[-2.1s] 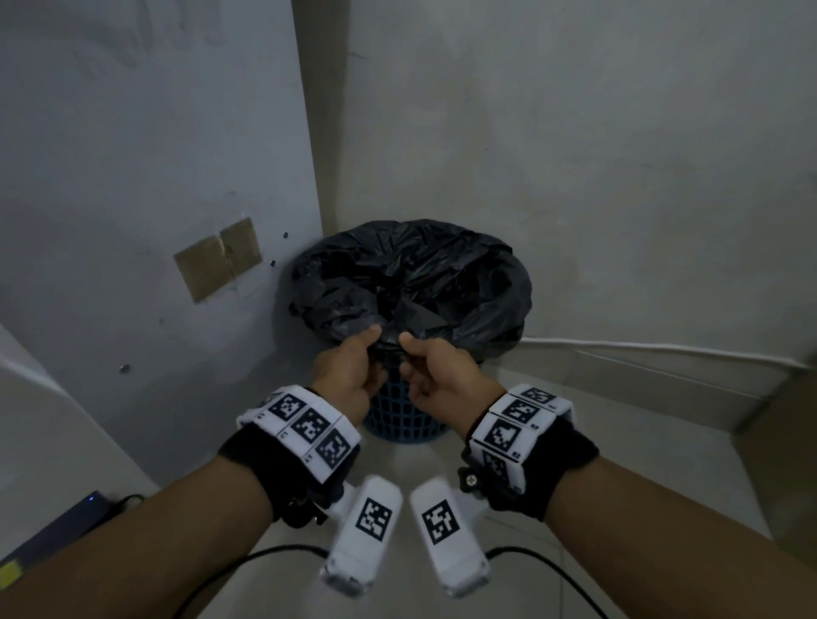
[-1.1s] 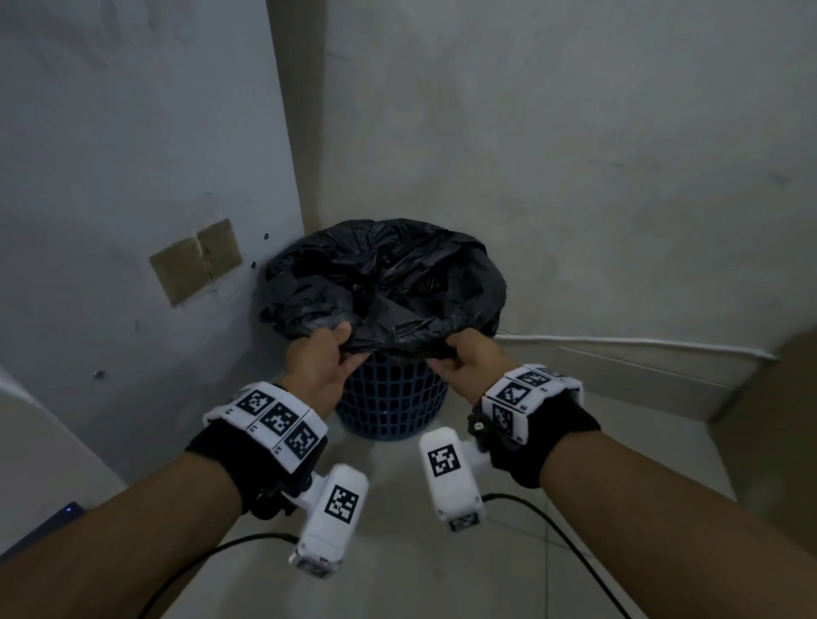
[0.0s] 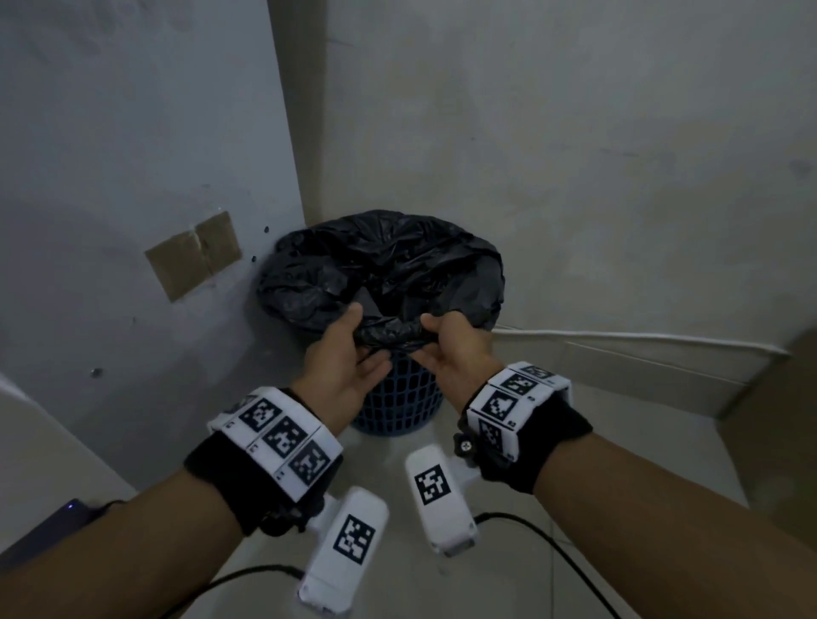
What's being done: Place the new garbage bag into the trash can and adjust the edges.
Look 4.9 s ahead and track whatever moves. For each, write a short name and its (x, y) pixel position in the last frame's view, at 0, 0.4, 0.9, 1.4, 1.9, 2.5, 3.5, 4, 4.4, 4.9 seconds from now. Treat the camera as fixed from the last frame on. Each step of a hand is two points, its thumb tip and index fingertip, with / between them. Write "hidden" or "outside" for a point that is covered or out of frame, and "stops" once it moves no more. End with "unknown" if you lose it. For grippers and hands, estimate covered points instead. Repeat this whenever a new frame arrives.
left hand: (363, 305)/(374, 325) (363, 315)/(366, 322) (339, 308)/(344, 308) (339, 309)/(346, 309) (350, 313)/(353, 313) (354, 317)/(362, 317) (351, 309)/(358, 315) (346, 318)/(344, 320) (331, 311)/(332, 312) (329, 313)/(320, 307)
right hand: (420, 327)/(420, 322) (409, 333)/(411, 336) (450, 325)/(430, 360) (450, 333)/(442, 323) (469, 332)/(460, 331) (437, 312)/(444, 317) (425, 330)/(423, 322) (402, 329)/(400, 333) (449, 320)/(439, 332) (441, 342)/(441, 346)

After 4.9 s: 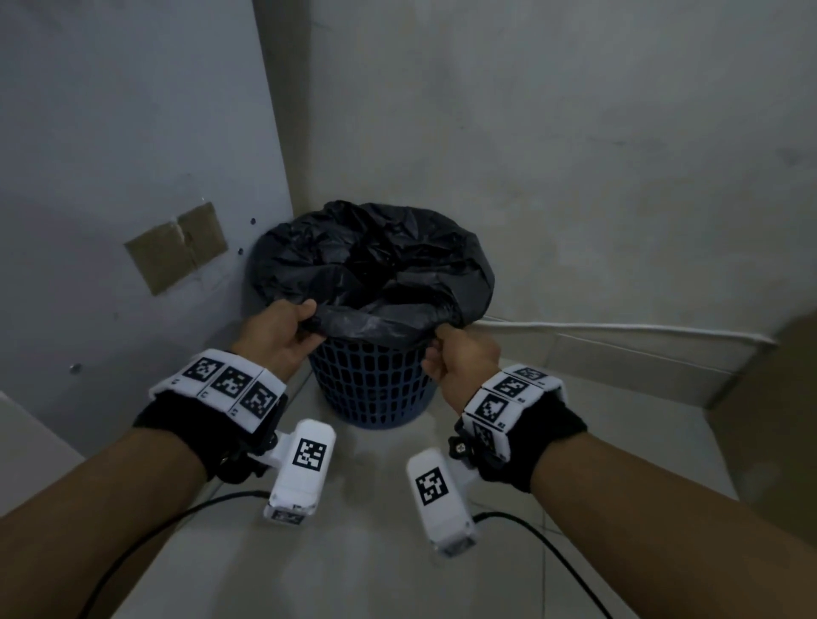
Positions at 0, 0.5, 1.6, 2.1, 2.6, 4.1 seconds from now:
black garbage bag: (373, 271) (369, 269) (369, 269) (360, 271) (356, 271) (362, 267)
left hand: (317, 306)/(309, 300) (314, 304)/(318, 306) (276, 284)/(293, 296) (348, 313)/(351, 322) (337, 315)/(335, 317) (359, 296)/(364, 309)
right hand: (432, 335)/(431, 338) (435, 297)/(428, 301) (428, 314)/(425, 308) (378, 327)/(381, 332) (415, 307)/(393, 342) (399, 314)/(409, 312)

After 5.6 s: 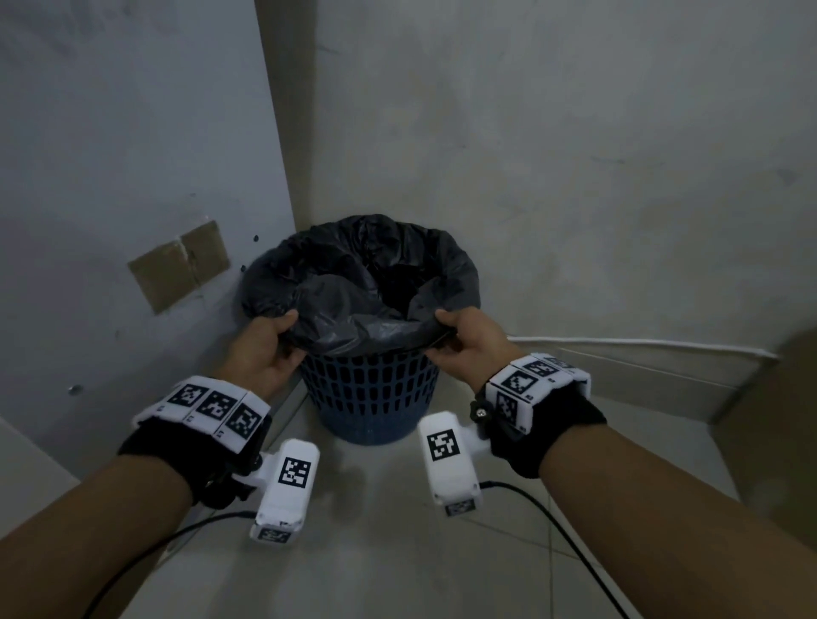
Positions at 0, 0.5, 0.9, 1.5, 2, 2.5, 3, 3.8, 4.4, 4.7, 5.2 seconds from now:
blue mesh trash can: (370, 387) (372, 386) (373, 384) (368, 386) (372, 392) (367, 392) (372, 388) (370, 388) (368, 393) (379, 402) (367, 398)
left hand: (299, 313)/(306, 306) (298, 313)/(305, 307) (299, 313)/(306, 305) (275, 282)/(305, 303) (319, 318)/(338, 331) (323, 322)/(326, 319) (315, 321)/(324, 319) (307, 317)/(311, 313) (287, 298)/(308, 302) (338, 325)/(354, 337) (320, 330)/(320, 333)
right hand: (429, 315)/(425, 310) (450, 312)/(434, 310) (449, 321)/(450, 326) (431, 316)/(433, 305) (408, 332)/(407, 331) (409, 329)/(404, 356) (459, 306)/(450, 317) (461, 321)/(444, 322) (425, 325)/(421, 315) (401, 344)/(400, 337) (457, 323)/(411, 364)

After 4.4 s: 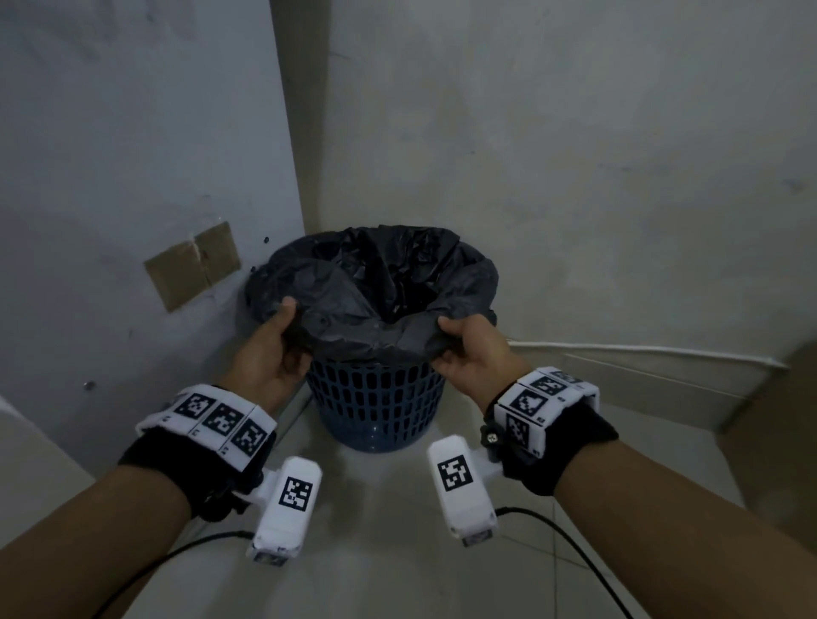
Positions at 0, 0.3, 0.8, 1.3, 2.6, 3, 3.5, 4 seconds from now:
blue mesh trash can: (375, 394) (386, 403) (373, 400) (377, 397) (378, 397) (378, 400) (394, 398) (385, 396)
left hand: (298, 299)/(318, 303) (347, 326)/(362, 339) (329, 331)/(328, 334) (329, 328)/(327, 327) (315, 328)/(324, 323) (302, 316)/(314, 316) (363, 330)/(365, 339) (336, 327)/(347, 330)
right hand: (433, 328)/(429, 318) (409, 346)/(407, 339) (465, 327)/(418, 367) (436, 347)/(447, 350) (449, 342)/(449, 336) (441, 330)/(441, 321) (430, 334)/(435, 327) (419, 332)/(423, 327)

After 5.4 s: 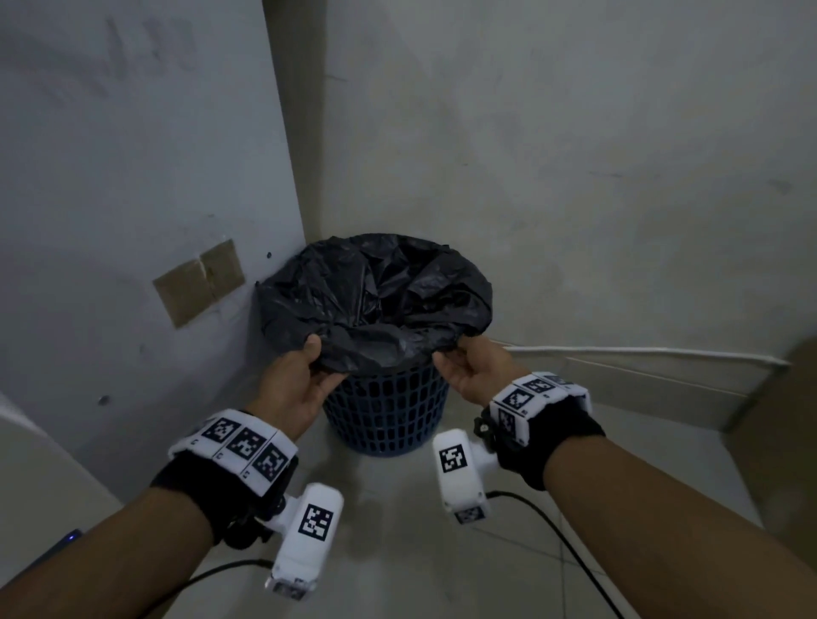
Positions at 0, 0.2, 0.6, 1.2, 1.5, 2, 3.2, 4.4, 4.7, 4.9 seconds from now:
left hand: (319, 336)/(329, 337) (319, 335)/(329, 337) (318, 337)/(331, 338) (305, 321)/(313, 319) (307, 329)/(316, 327) (301, 322)/(306, 320) (306, 314)/(309, 328) (374, 343)/(375, 349) (361, 341)/(358, 344) (340, 339)/(338, 339)
right hand: (450, 339)/(438, 341) (460, 338)/(454, 337) (443, 324)/(442, 326) (428, 345)/(432, 343) (419, 348)/(424, 343) (412, 345)/(413, 337) (438, 352)/(437, 342) (429, 333)/(433, 334) (419, 337)/(424, 334) (406, 339)/(415, 339)

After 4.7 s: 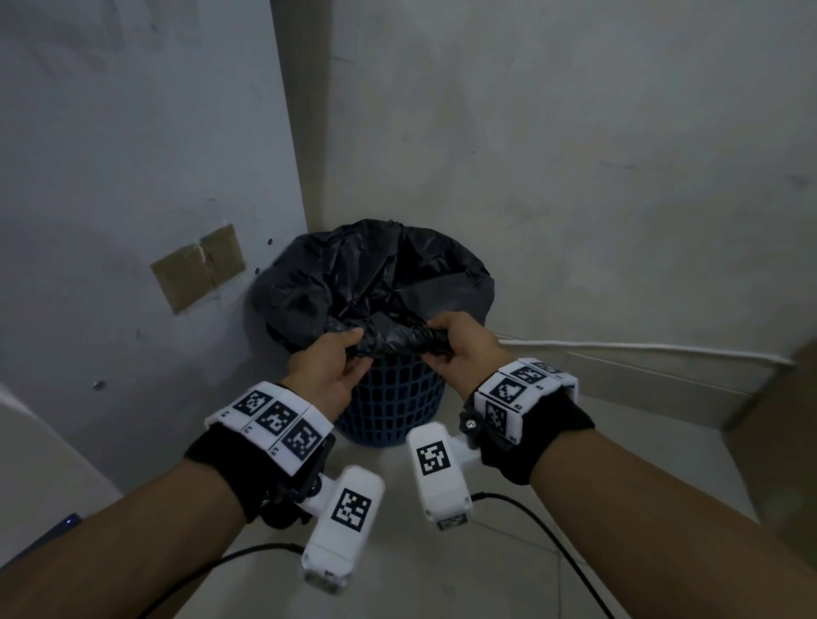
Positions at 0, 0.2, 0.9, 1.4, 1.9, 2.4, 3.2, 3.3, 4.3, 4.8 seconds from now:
left hand: (362, 332)/(359, 334) (341, 329)/(339, 329) (338, 327)/(317, 327) (318, 315)/(324, 329) (370, 331)/(365, 336) (360, 328)/(351, 334) (350, 326)/(340, 334) (349, 327)/(336, 333) (329, 313)/(325, 324) (380, 329)/(377, 336)
right hand: (422, 329)/(426, 325) (408, 330)/(417, 330) (445, 340)/(444, 336) (420, 331)/(422, 329) (487, 306)/(452, 359) (443, 310)/(444, 322) (445, 339)/(438, 341) (448, 328)/(430, 333) (439, 325)/(418, 326) (440, 338)/(430, 345)

